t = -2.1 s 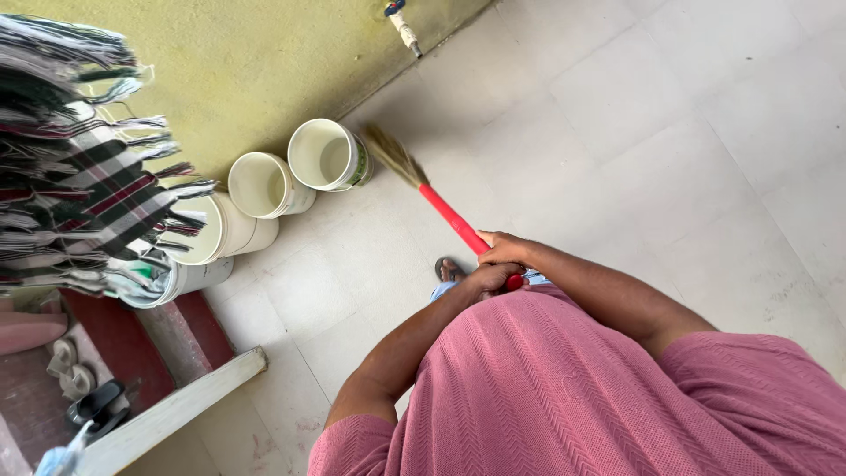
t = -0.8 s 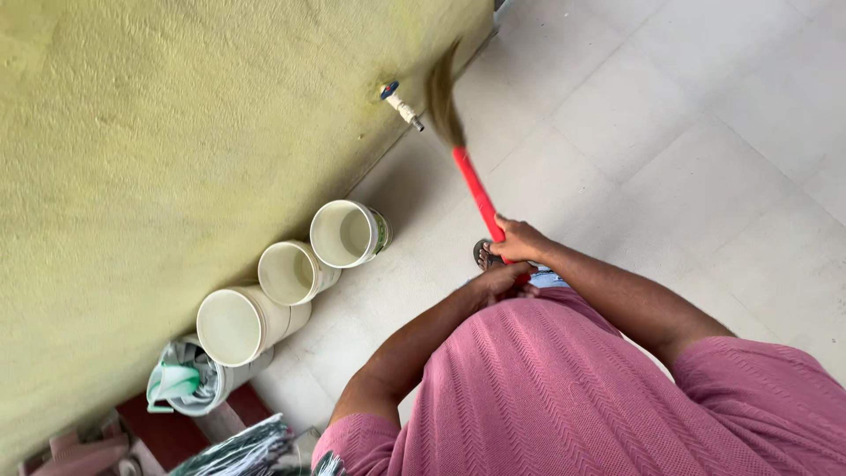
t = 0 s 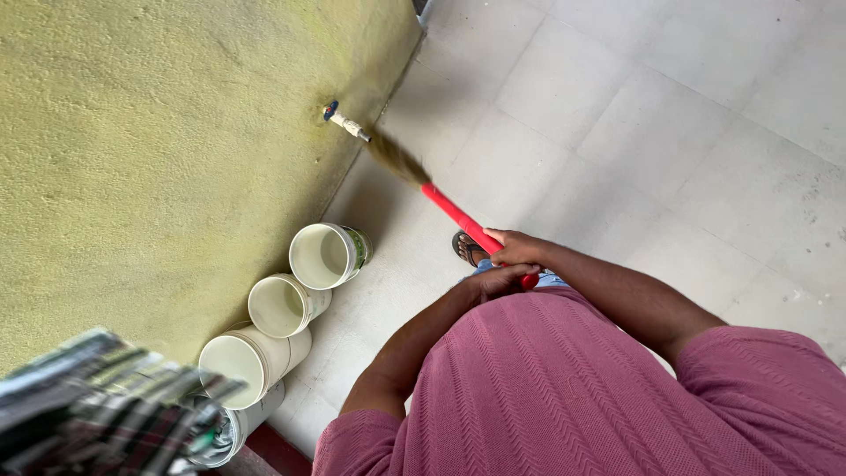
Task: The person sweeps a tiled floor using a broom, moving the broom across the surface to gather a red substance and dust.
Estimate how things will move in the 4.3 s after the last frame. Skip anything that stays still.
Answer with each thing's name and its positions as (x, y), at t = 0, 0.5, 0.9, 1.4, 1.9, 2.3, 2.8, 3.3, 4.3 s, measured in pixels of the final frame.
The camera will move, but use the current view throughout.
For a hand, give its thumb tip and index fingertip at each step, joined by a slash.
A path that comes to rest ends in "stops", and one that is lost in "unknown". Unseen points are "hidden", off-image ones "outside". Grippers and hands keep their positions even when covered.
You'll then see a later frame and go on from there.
grass broom with red handle: (431, 192) (553, 134) (568, 272) (581, 125) (611, 275) (581, 112) (638, 283) (576, 132) (585, 112)
left hand: (536, 266)/(543, 273) (580, 279)/(580, 288) (619, 309)/(612, 319) (589, 304)/(582, 298) (552, 322)/(545, 312) (569, 294)/(544, 272) (543, 342)/(532, 326) (548, 308)/(533, 286) (594, 317)/(591, 312)
right hand: (493, 261)/(486, 228) (565, 253)/(578, 215) (585, 286)/(582, 290) (556, 274)/(574, 243) (536, 284)/(534, 290) (541, 249)/(555, 224) (534, 304)/(533, 324) (535, 265)/(560, 236) (565, 271)/(584, 238)

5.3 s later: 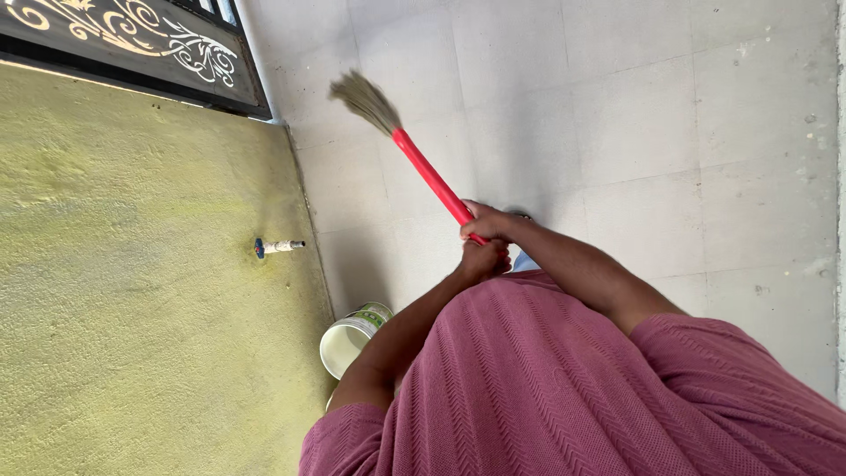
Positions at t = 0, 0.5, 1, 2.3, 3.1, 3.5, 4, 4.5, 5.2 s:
grass broom with red handle: (402, 139) (610, 99) (540, 152) (584, 97) (719, 128) (840, 134) (809, 60) outside outside
left hand: (504, 246)/(503, 246) (487, 249)/(481, 237) (517, 236)/(519, 227) (606, 252)/(598, 251) (697, 262)/(693, 263) (721, 248)/(723, 249) (774, 181)/(790, 178) (818, 160)/(823, 171) outside
right hand: (463, 238)/(458, 206) (499, 209)/(525, 211) (503, 212)/(503, 211) (584, 198)/(581, 183) (681, 214)/(662, 216) (717, 209)/(721, 211) (755, 136)/(724, 149) (831, 129)/(805, 125) (836, 87)/(796, 91)

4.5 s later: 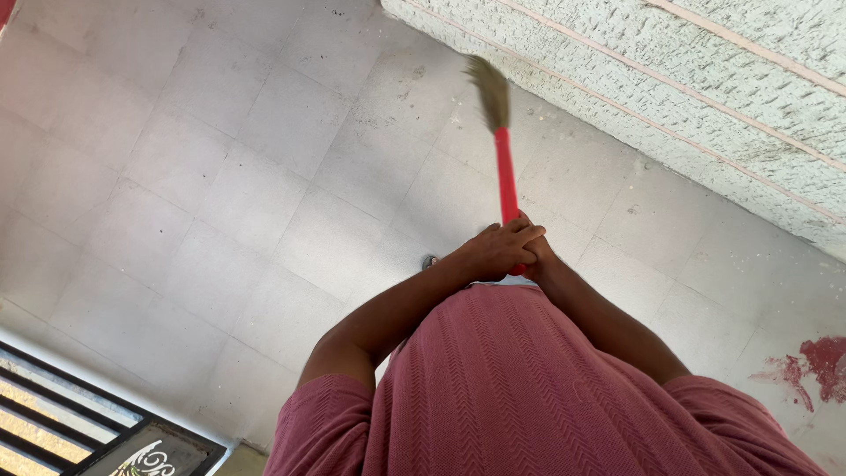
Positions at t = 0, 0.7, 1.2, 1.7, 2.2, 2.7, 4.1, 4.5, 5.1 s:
grass broom with red handle: (502, 136) (409, 148) (534, 130) (421, 112) (475, 87) (383, 40) (372, 40) (271, 71) (367, 40)
left hand: (516, 262)/(524, 265) (520, 225)/(534, 215) (540, 208)/(548, 202) (535, 188)/(538, 185) (492, 166)/(513, 155) (456, 137)/(467, 131) (405, 92)/(423, 74) (386, 65)/(395, 51) (410, 74)/(423, 63)
right hand: (509, 220)/(500, 215) (488, 189)/(478, 194) (514, 174)/(509, 185) (491, 162)/(486, 173) (487, 138)/(481, 151) (435, 106)/(428, 114) (399, 84)/(400, 96) (369, 78)/(370, 91) (390, 75)/(391, 87)

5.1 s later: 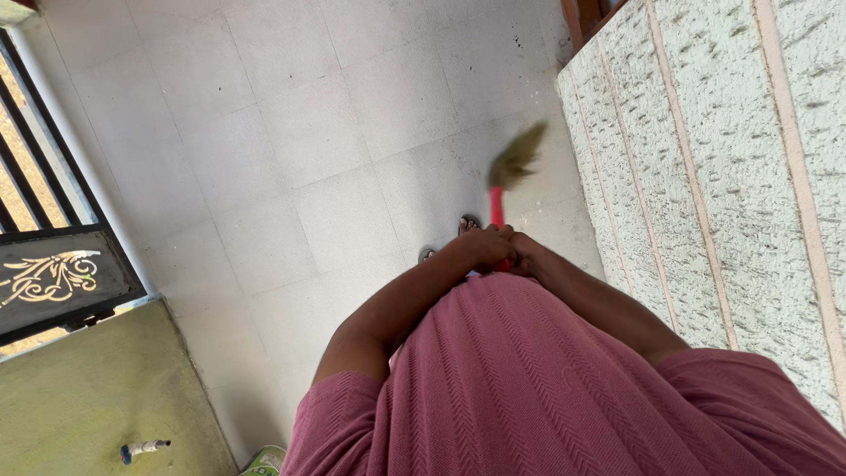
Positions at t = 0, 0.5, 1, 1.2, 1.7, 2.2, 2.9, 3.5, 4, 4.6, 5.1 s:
grass broom with red handle: (496, 194) (462, 120) (461, 136) (388, 109) (461, 53) (403, 55) (491, 25) outside outside outside outside
left hand: (497, 269)/(515, 267) (500, 249)/(505, 246) (447, 222)/(468, 222) (414, 205)/(432, 202) (422, 181)/(427, 182) (424, 153)/(445, 155) (452, 108)/(477, 110) (449, 77)/(472, 81) (385, 73)/(395, 79) (359, 57)/(373, 65) (324, 48)/(349, 53)
right hand: (488, 231)/(481, 236) (487, 202)/(475, 197) (462, 191)/(455, 195) (422, 173)/(416, 172) (446, 145)/(448, 142) (438, 130)/(432, 128) (470, 105)/(474, 99) (463, 60)/(461, 57) (376, 59)/(370, 69) (393, 41)/(390, 40) (367, 69)/(362, 75)

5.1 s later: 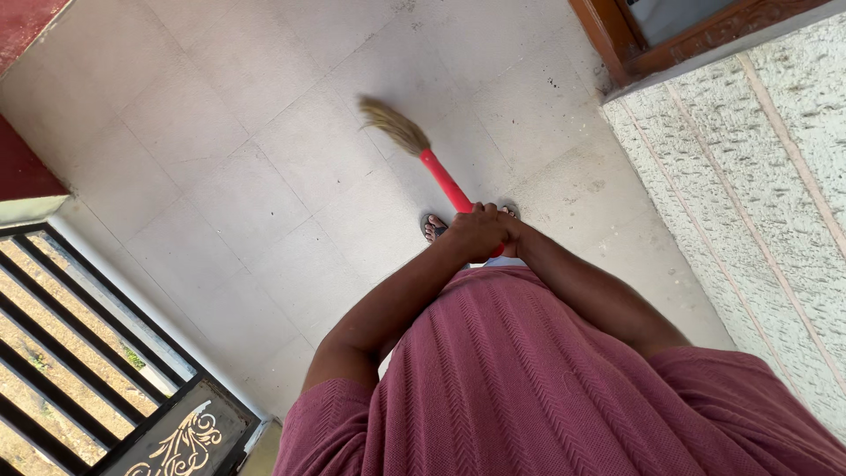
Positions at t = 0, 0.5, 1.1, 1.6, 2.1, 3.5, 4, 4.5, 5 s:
grass broom with red handle: (430, 159) (542, 82) (479, 67) (595, 50) outside outside outside outside outside
left hand: (490, 250)/(511, 244) (517, 232)/(523, 231) (536, 179)/(561, 169) (559, 141)/(577, 140) (559, 111)/(570, 106) (494, 52)/(518, 54) (493, 27)/(516, 29) outside outside
right hand: (483, 214)/(478, 220) (522, 185)/(519, 173) (526, 159)/(517, 157) (557, 120)/(556, 119) (531, 85)/(519, 88) (512, 24)/(511, 17) (487, 24)/(475, 26) outside outside

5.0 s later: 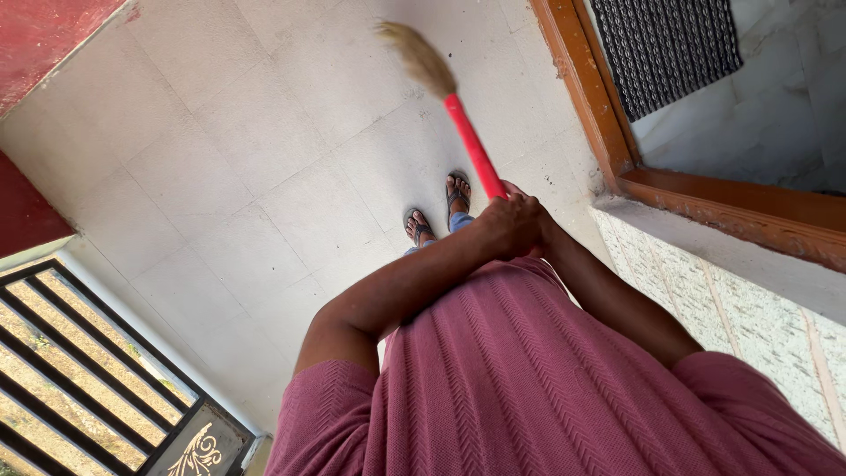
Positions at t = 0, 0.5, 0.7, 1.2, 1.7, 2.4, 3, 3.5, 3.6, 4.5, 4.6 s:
grass broom with red handle: (453, 104) (449, 98) (404, 95) (494, 44) (344, 43) (344, 38) outside outside outside outside outside
left hand: (523, 242)/(528, 235) (506, 202)/(525, 199) (500, 206)/(513, 202) (493, 158)/(511, 157) (445, 162)/(448, 152) (399, 142)/(435, 135) (392, 103)/(425, 98) (392, 56)/(422, 52) (400, 28)/(422, 26) outside outside
right hand: (501, 199)/(494, 177) (493, 170)/(484, 160) (472, 169)/(457, 164) (495, 124)/(495, 116) (428, 135)/(422, 120) (399, 107)/(395, 106) (399, 71)/(405, 58) (381, 35)/(386, 31) (396, 2)/outside outside outside

